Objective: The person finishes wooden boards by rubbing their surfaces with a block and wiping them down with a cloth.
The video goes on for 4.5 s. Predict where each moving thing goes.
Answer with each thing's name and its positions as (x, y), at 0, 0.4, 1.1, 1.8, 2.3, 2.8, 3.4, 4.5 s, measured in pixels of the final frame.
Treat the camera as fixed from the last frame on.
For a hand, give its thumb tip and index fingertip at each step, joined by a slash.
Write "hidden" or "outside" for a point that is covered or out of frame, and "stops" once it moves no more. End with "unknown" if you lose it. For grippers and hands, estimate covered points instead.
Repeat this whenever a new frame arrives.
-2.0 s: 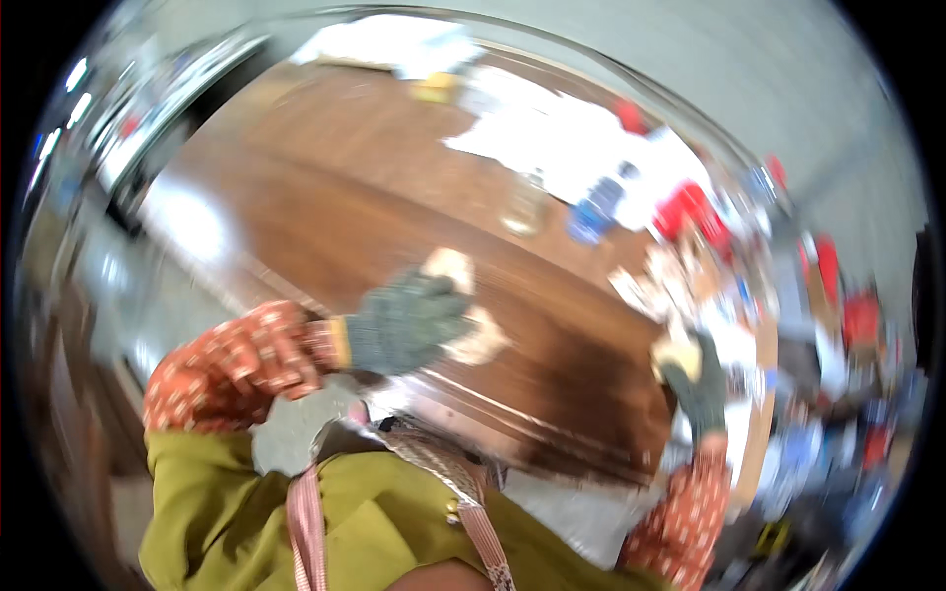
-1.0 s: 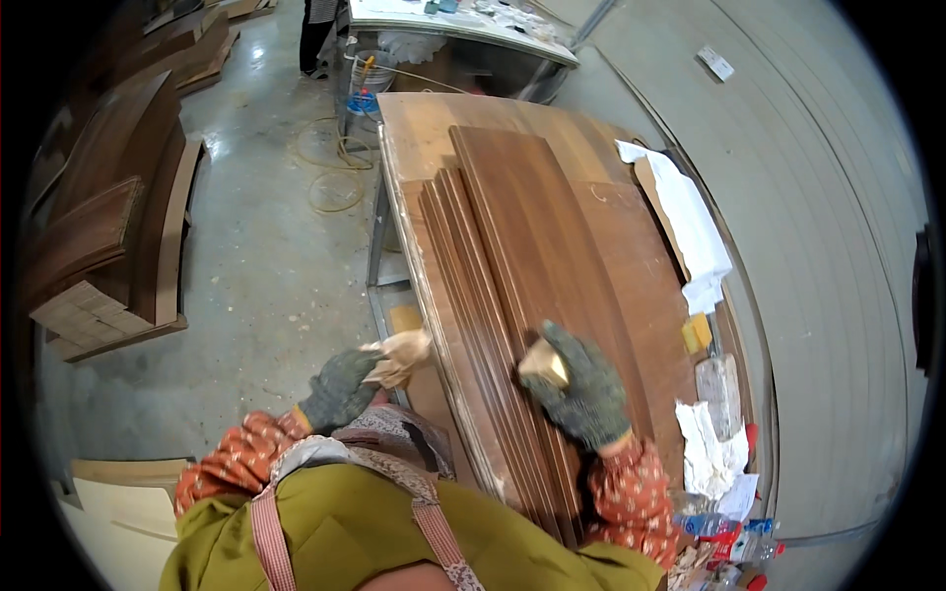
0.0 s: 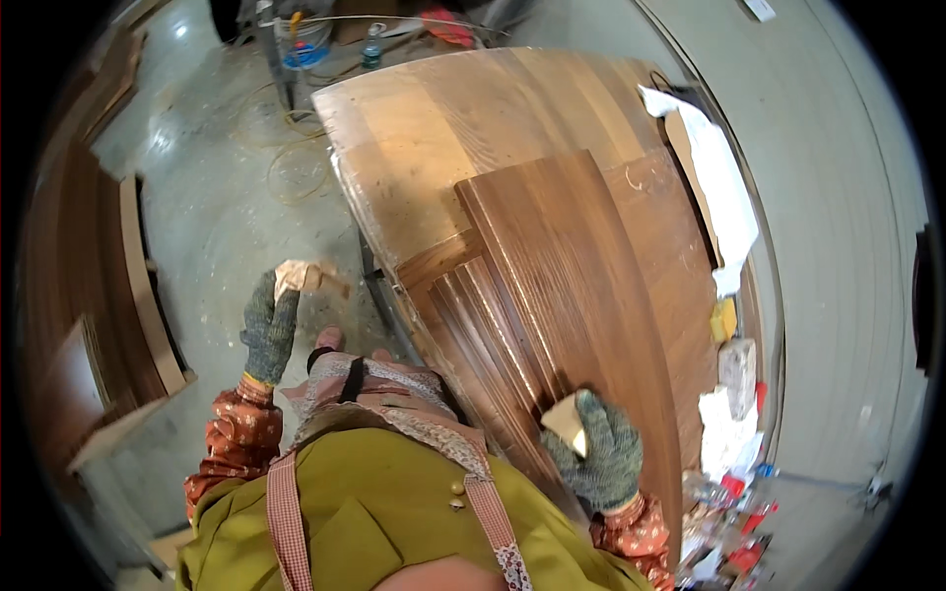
pale yellow sponge block: (566, 424) (476, 206) (558, 427) (611, 530) (614, 548) outside outside (690, 562)
crumpled beige cloth: (306, 278) (340, 223) (471, 210) (571, 335) (598, 400) (626, 524) (632, 572) (643, 553)
left hand: (290, 296)/(283, 278) (306, 240)/(317, 211) (434, 192)/(461, 164) (552, 337)/(574, 319) (585, 403)/(596, 380) (609, 525)/(630, 518) (616, 574)/(635, 567) (604, 573)/(624, 568)
right hand: (549, 436)/(581, 392) (449, 219)/(491, 172) (547, 427)/(590, 421) (608, 531)/(632, 527) (601, 550)/(634, 548) outside outside (685, 561)/(709, 557)

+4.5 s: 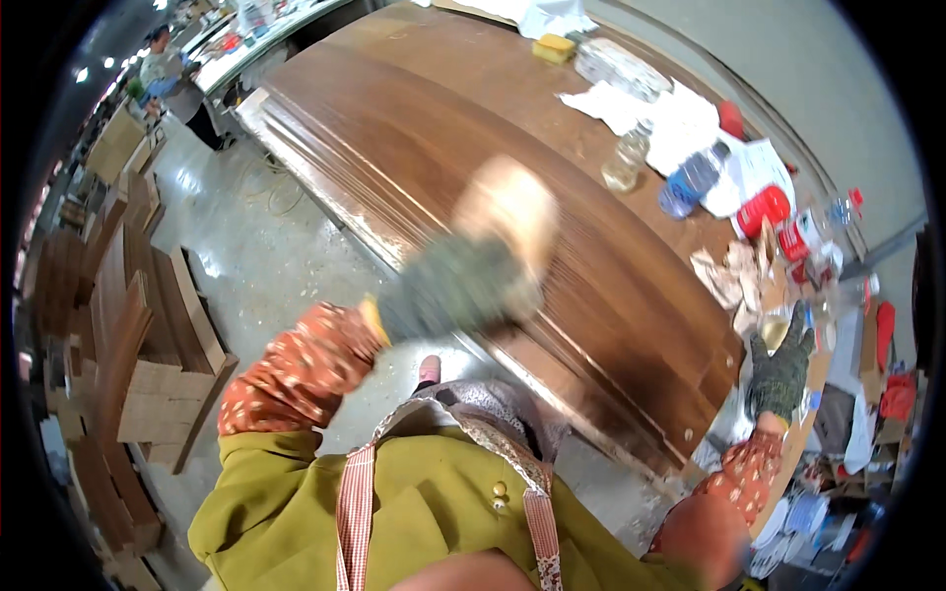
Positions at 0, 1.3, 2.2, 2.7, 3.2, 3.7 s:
crumpled beige cloth: (506, 219) (395, 134) (558, 117) stops
long brown wooden board: (510, 244) (510, 244) (454, 181) (438, 195) (451, 225) (452, 240)
left hand: (467, 288)/(491, 261) (343, 165)/(338, 127) (387, 241)/(400, 225) (359, 274)/(382, 240) (354, 253)/(367, 238) (346, 249)/(351, 234)
right hand: (762, 335)/(802, 303) (380, 156)/(369, 107) (420, 202)/(444, 150) (410, 274)/(410, 218) (396, 281)/(398, 236) (375, 288)/(381, 243)

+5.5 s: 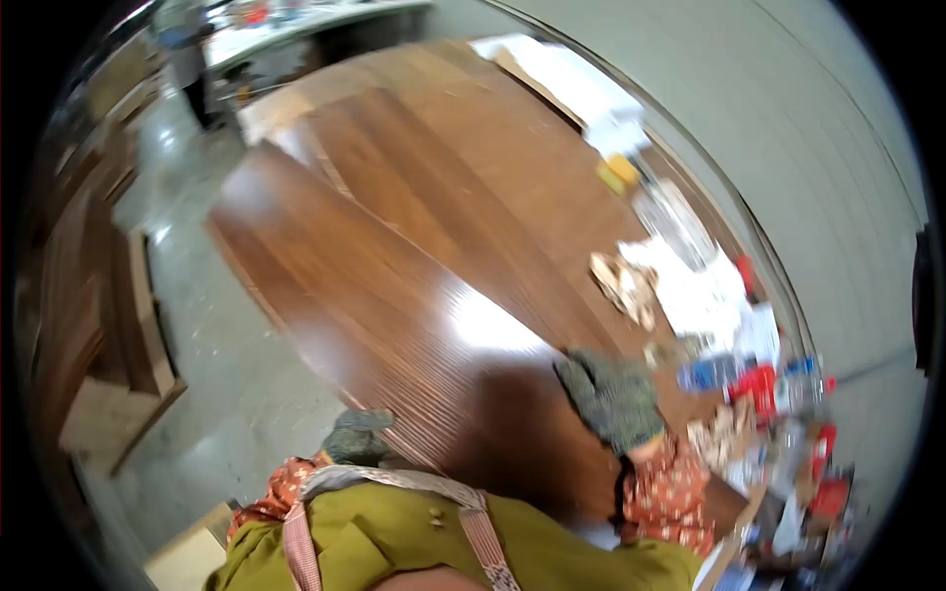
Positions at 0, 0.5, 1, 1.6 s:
crumpled beige cloth: (624, 287) (609, 275) (480, 236) (356, 96)
long brown wooden board: (429, 355) (420, 302) (377, 243) (383, 241)
left hand: (382, 444)/(386, 417) (423, 410)/(418, 398) (340, 285)/(350, 272) (387, 326)/(392, 297)
right hand: (571, 376)/(580, 353) (615, 282)/(618, 273) (482, 265)/(484, 251) (365, 71)/(369, 81)

